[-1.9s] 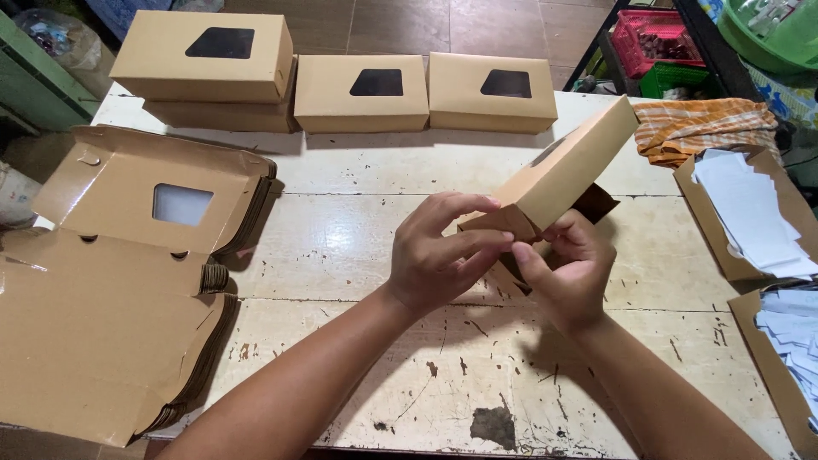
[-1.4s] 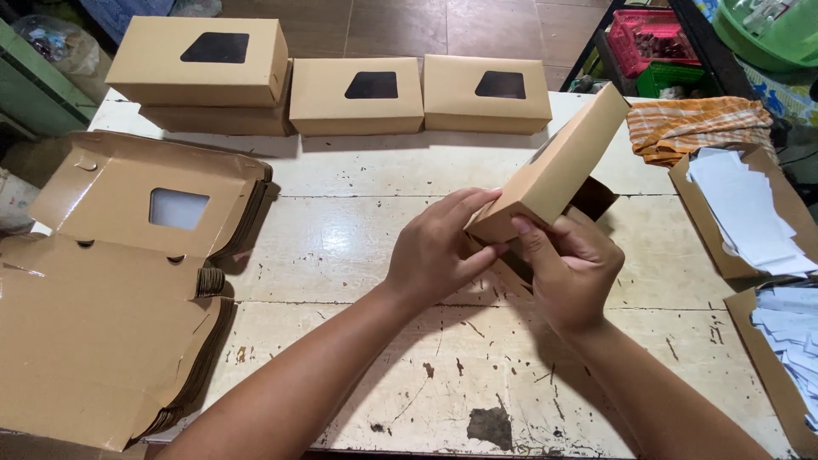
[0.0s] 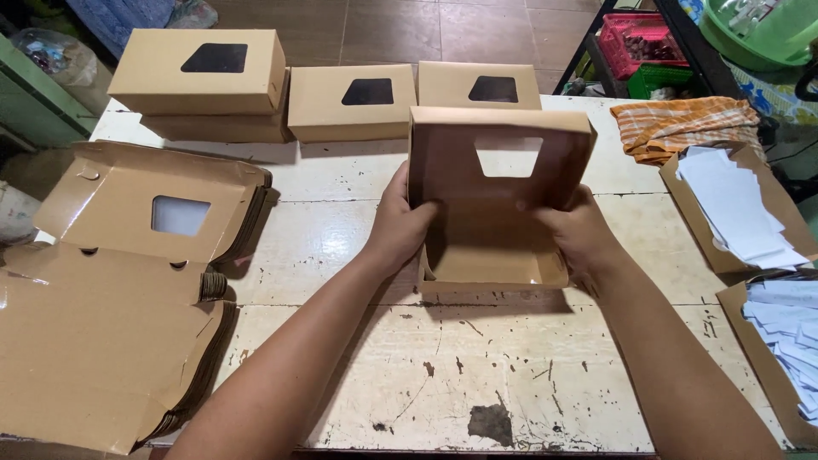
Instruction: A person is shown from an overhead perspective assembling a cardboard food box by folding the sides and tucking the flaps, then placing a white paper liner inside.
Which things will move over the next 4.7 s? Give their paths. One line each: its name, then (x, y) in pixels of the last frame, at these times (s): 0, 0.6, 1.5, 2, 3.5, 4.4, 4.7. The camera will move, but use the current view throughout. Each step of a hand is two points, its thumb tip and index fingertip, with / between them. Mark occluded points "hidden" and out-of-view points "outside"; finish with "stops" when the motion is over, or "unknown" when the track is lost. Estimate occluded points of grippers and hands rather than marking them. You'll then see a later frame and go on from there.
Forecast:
brown cardboard food box with window: (496, 202) (502, 201) (460, 207) (452, 215) (481, 195) (483, 190) (487, 197)
white paper liner sheet: hidden hidden hidden (718, 209) (440, 259) (470, 247) (471, 249)
left hand: (438, 209)/(444, 162) (433, 198)/(439, 177) (422, 202)/(425, 198) (419, 204)/(421, 201) (418, 193)/(421, 182) stops
right hand: (514, 211)/(509, 188) (518, 196)/(516, 183) (561, 224)/(573, 164) (726, 223)/(777, 215) (475, 268)/(488, 264) (391, 291)/(436, 293) (403, 274)/(423, 289)

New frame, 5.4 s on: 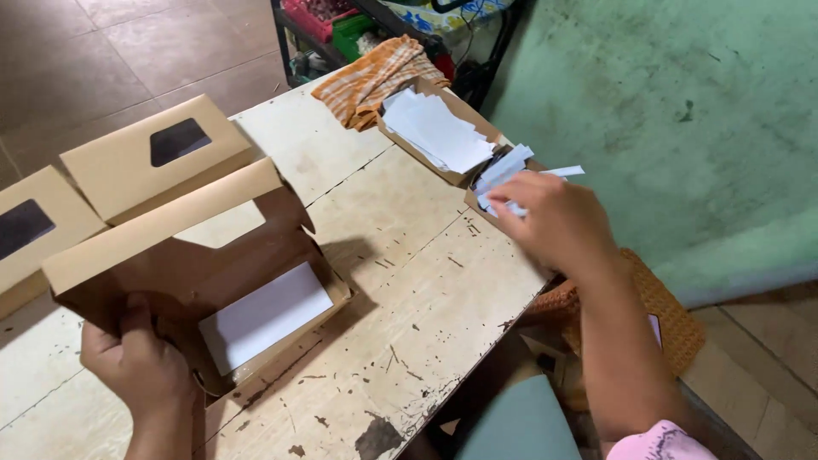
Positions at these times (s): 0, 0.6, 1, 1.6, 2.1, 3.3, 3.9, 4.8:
brown cardboard food box with window: (204, 281) (202, 281) (207, 279) (201, 275) (196, 246) (216, 266) (216, 266) (253, 249)
narrow white paper strip: hidden hidden (538, 193) (231, 309) (229, 309) hidden hidden hidden
left hand: (138, 302)/(137, 327) (133, 301)/(136, 300) (140, 300)/(146, 316) (115, 313)/(118, 293) (100, 286)/(91, 268) (199, 320)/(109, 251) (213, 325)/(107, 250) (197, 319)/(128, 246)
right hand: (495, 204)/(491, 205) (558, 205)/(551, 212) (558, 195)/(545, 200) (246, 304)/(248, 300) (308, 289)/(299, 232) (301, 279)/(263, 208) (291, 282)/(267, 220) (278, 298)/(238, 242)

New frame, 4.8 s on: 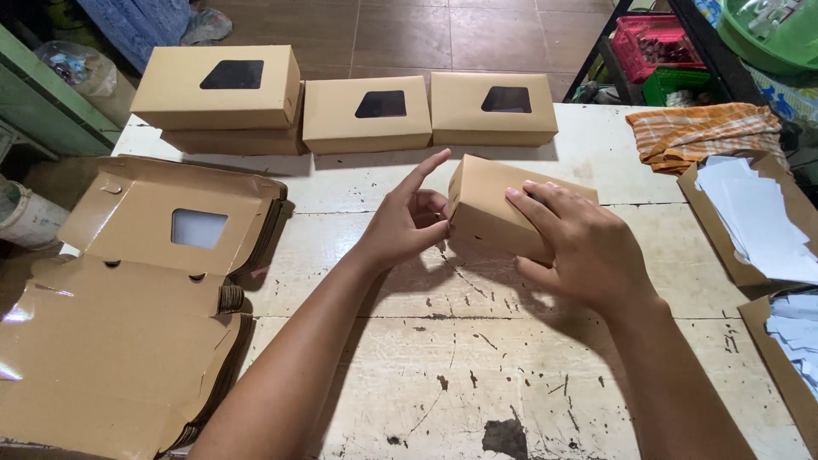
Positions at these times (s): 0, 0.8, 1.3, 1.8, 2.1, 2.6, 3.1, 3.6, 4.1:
brown cardboard food box with window: (521, 208) (536, 212) (536, 212) (511, 217) (492, 220) (486, 234) (485, 245) (484, 249) (463, 212)
left hand: (447, 230)/(447, 151) (450, 242)/(471, 184) (456, 239)/(477, 193) (469, 231)/(462, 165) (432, 230)/(446, 151) (434, 218)/(441, 193) (426, 219)/(437, 205) (425, 211)/(453, 196) (394, 180)/(393, 204)
right hand: (508, 258)/(513, 195) (481, 265)/(497, 195) (488, 258)/(495, 198) (544, 200)/(574, 160) (514, 219)/(547, 170) (517, 221)/(546, 198) (462, 299)/(477, 204) (473, 304)/(473, 210) (461, 284)/(467, 169)

